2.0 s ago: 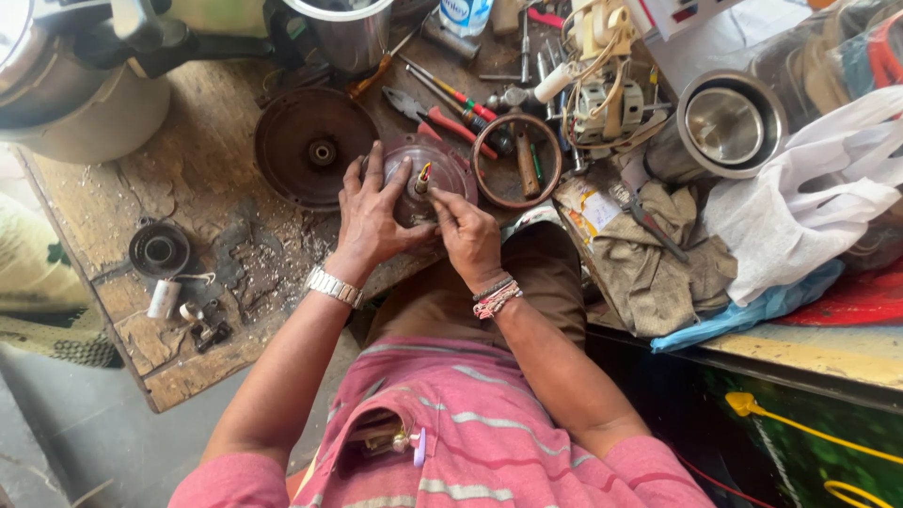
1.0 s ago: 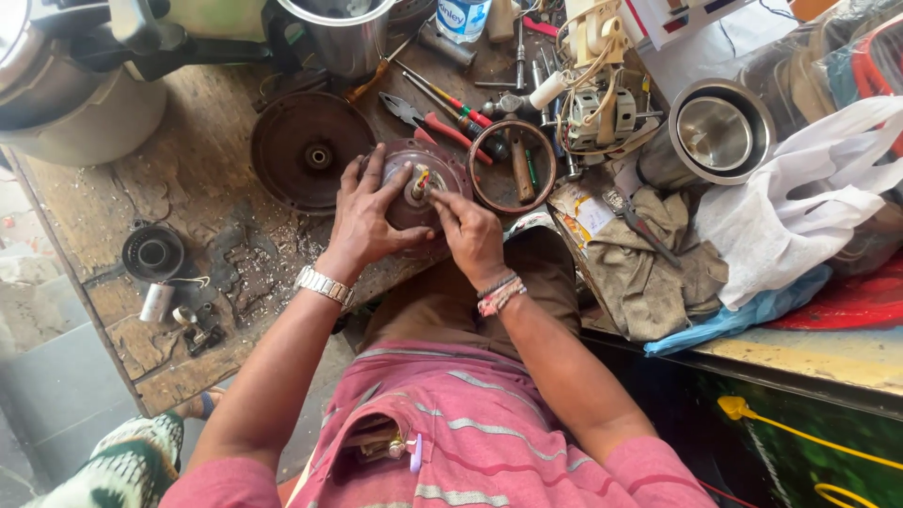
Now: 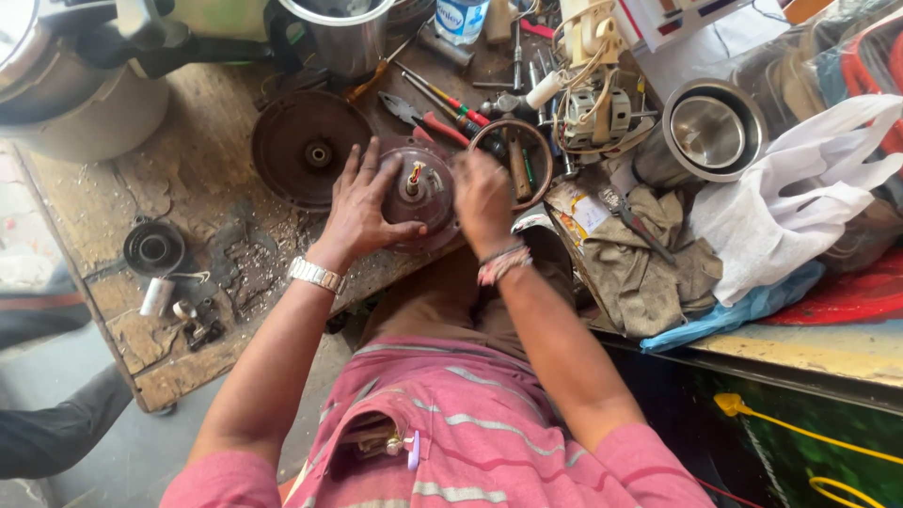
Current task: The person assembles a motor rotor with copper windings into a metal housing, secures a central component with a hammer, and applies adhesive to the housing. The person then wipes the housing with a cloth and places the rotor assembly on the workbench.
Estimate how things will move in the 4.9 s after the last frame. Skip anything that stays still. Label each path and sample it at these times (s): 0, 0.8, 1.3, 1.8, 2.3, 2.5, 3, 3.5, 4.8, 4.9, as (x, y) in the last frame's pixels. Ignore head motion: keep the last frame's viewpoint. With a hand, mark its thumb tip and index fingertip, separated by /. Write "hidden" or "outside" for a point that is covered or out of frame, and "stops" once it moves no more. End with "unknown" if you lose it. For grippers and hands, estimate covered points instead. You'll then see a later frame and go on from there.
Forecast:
maroon motor housing with shaft and wires: (412, 192) (409, 208) (409, 208) (409, 208) (411, 208) (396, 194) (387, 189) (371, 182) stops
dark brown round motor cover: (315, 151) (315, 151) (315, 151) (322, 166) (249, 201) (237, 191) stops
green utility knife: hidden (404, 332) (278, 286) (272, 282) (265, 278) stops
short steel pipe: (444, 48) (444, 48) (444, 48) (444, 48) (444, 48) (444, 48) (444, 48) (440, 52) (343, 150) (351, 164)
left hand: (424, 234)/(401, 161) (416, 333)/(412, 307) (286, 284)/(276, 271) (302, 198)/(260, 196) (201, 210)/(171, 199) (328, 219)/(299, 179) (408, 176)/(405, 165) (352, 157)/(365, 149) (385, 187)/(355, 135) (384, 198)/(330, 124)
right hand: (453, 174)/(456, 165) (413, 301)/(414, 296) (390, 307)/(362, 299) (465, 269)/(481, 247) (454, 237)/(470, 206) (442, 224)/(455, 193) (424, 215)/(440, 183) (452, 70)/(464, 44) (384, 150)/(353, 104) (383, 169)/(355, 129)

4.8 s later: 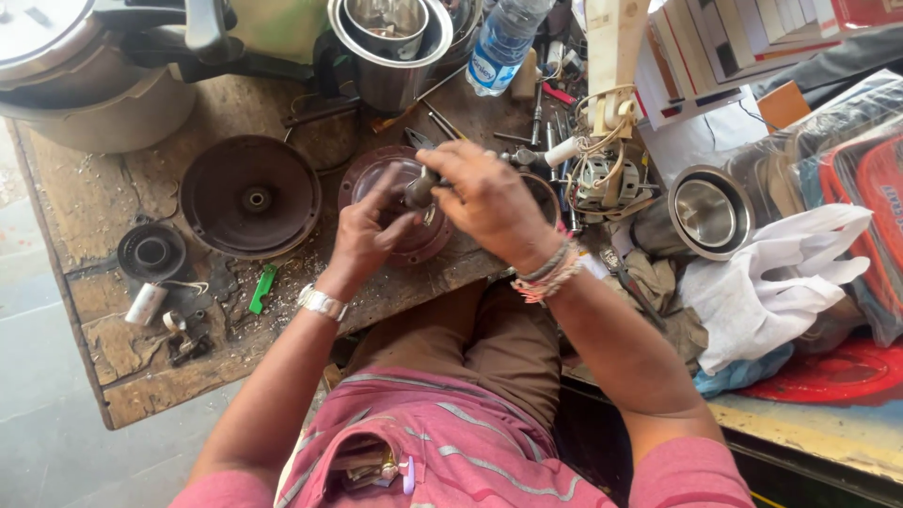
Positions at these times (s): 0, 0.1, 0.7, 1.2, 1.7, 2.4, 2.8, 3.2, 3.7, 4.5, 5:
short steel pipe: (420, 189) (408, 198) (422, 196) (431, 184) (433, 177) (430, 169) (432, 180) (424, 177) stops
brown metal ring: (535, 200) (535, 200) (535, 200) (540, 220) (544, 201) (470, 129) stops
ball-peen hammer with wooden handle: (516, 158) (516, 158) (516, 158) (516, 158) (516, 158) (533, 182) (535, 173) (546, 164) (530, 162) (555, 147) (551, 154)
left hand: (415, 220)/(397, 169) (411, 230)/(379, 156) (437, 207)/(430, 169) (440, 196)/(437, 176) (441, 194)/(435, 172) (438, 193)/(433, 171) (436, 200)/(431, 172) (428, 200)/(427, 175) stops
right hand: (438, 191)/(423, 148) (427, 206)/(413, 168) (495, 230)/(514, 191) (531, 261)/(552, 241) (535, 239)/(538, 229) (516, 221)/(540, 191) (536, 210)/(549, 187) (551, 202)/(557, 186) (533, 226)/(542, 185) (511, 215)/(513, 194) (480, 229)/(492, 168)

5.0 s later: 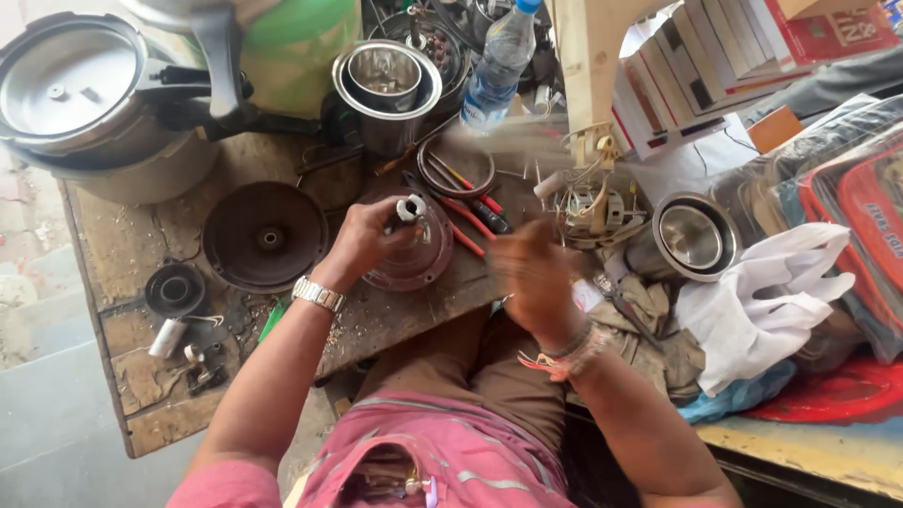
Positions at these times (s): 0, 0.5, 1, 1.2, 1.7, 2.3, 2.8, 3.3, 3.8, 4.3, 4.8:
brown metal ring: (456, 164) (456, 164) (456, 164) (456, 164) (456, 164) (456, 164) (456, 164) (456, 164) (487, 165) (506, 170) (506, 170)
ball-peen hammer with wooden handle: (519, 183) (448, 212) (457, 199) (584, 154) (581, 166) (681, 249) (482, 310) (468, 309) (468, 309) (461, 307) (471, 310)
red-handled pliers: (451, 213) (451, 213) (451, 213) (451, 213) (451, 213) (451, 213) (451, 213) (454, 205) (454, 201) (476, 203) (476, 203)
red and green tester screwdriver: (470, 188) (470, 188) (470, 188) (470, 188) (470, 188) (470, 188) (470, 188) (470, 188) (484, 186) (512, 192) (512, 192)
black-handled screwdriver: (485, 213) (485, 213) (485, 213) (485, 213) (485, 213) (485, 213) (485, 213) (476, 201) (498, 210) (524, 220) (524, 220)
small green screwdriver: (525, 250) (525, 250) (525, 250) (525, 250) (525, 250) (525, 250) (525, 250) (525, 250) (525, 247) (549, 254) (549, 254)
left hand: (418, 230)/(417, 203) (411, 235)/(420, 200) (415, 230)/(415, 198) (414, 232)/(413, 205) (409, 236)/(406, 213) (416, 242)/(416, 217) (413, 240)/(411, 216) (416, 235)/(413, 207) (411, 237)/(408, 213) (421, 230)/(397, 208) (419, 228)/(421, 202)
right hand: (460, 256)/(468, 199) (459, 253)/(469, 219) (472, 243)/(478, 211) (547, 247)/(562, 207) (549, 270)/(567, 226) (511, 281)/(521, 244) (496, 331)/(499, 301) (455, 243)/(461, 210) (459, 234)/(465, 203) (467, 324)/(479, 293) (478, 335)/(491, 330)

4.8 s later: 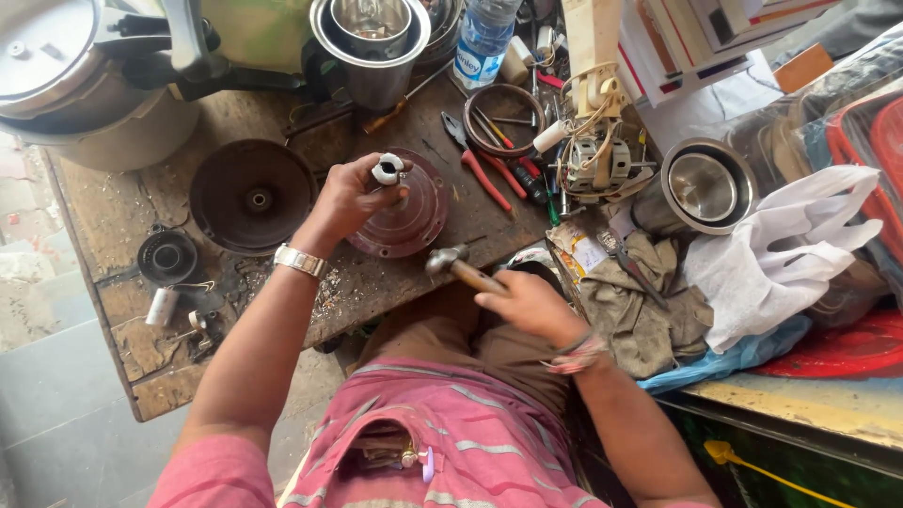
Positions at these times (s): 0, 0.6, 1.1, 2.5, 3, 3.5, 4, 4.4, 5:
short steel pipe: (388, 171) (399, 178) (393, 172) (392, 185) (396, 179) (361, 107) (331, 131) (371, 168) (390, 177)
ball-peen hammer with wooden handle: (470, 274) (612, 89) (544, 76) (439, 184) (441, 258) (471, 262) (466, 266) (469, 267) (476, 258)
left hand: (408, 190)/(409, 163) (413, 202)/(408, 180) (405, 196)/(403, 175) (408, 206)/(403, 188) (410, 201)/(407, 178) (392, 132)/(385, 118) (367, 149)/(356, 127) (396, 184)/(387, 160) (407, 198)/(400, 174)
right hand: (478, 299)/(492, 293) (567, 196)/(559, 190) (523, 180)/(524, 167) (480, 253)/(487, 219) (458, 287)/(478, 274) (477, 282)/(478, 289) (473, 285)/(476, 293) (481, 278)/(470, 293) (486, 266)/(475, 282)

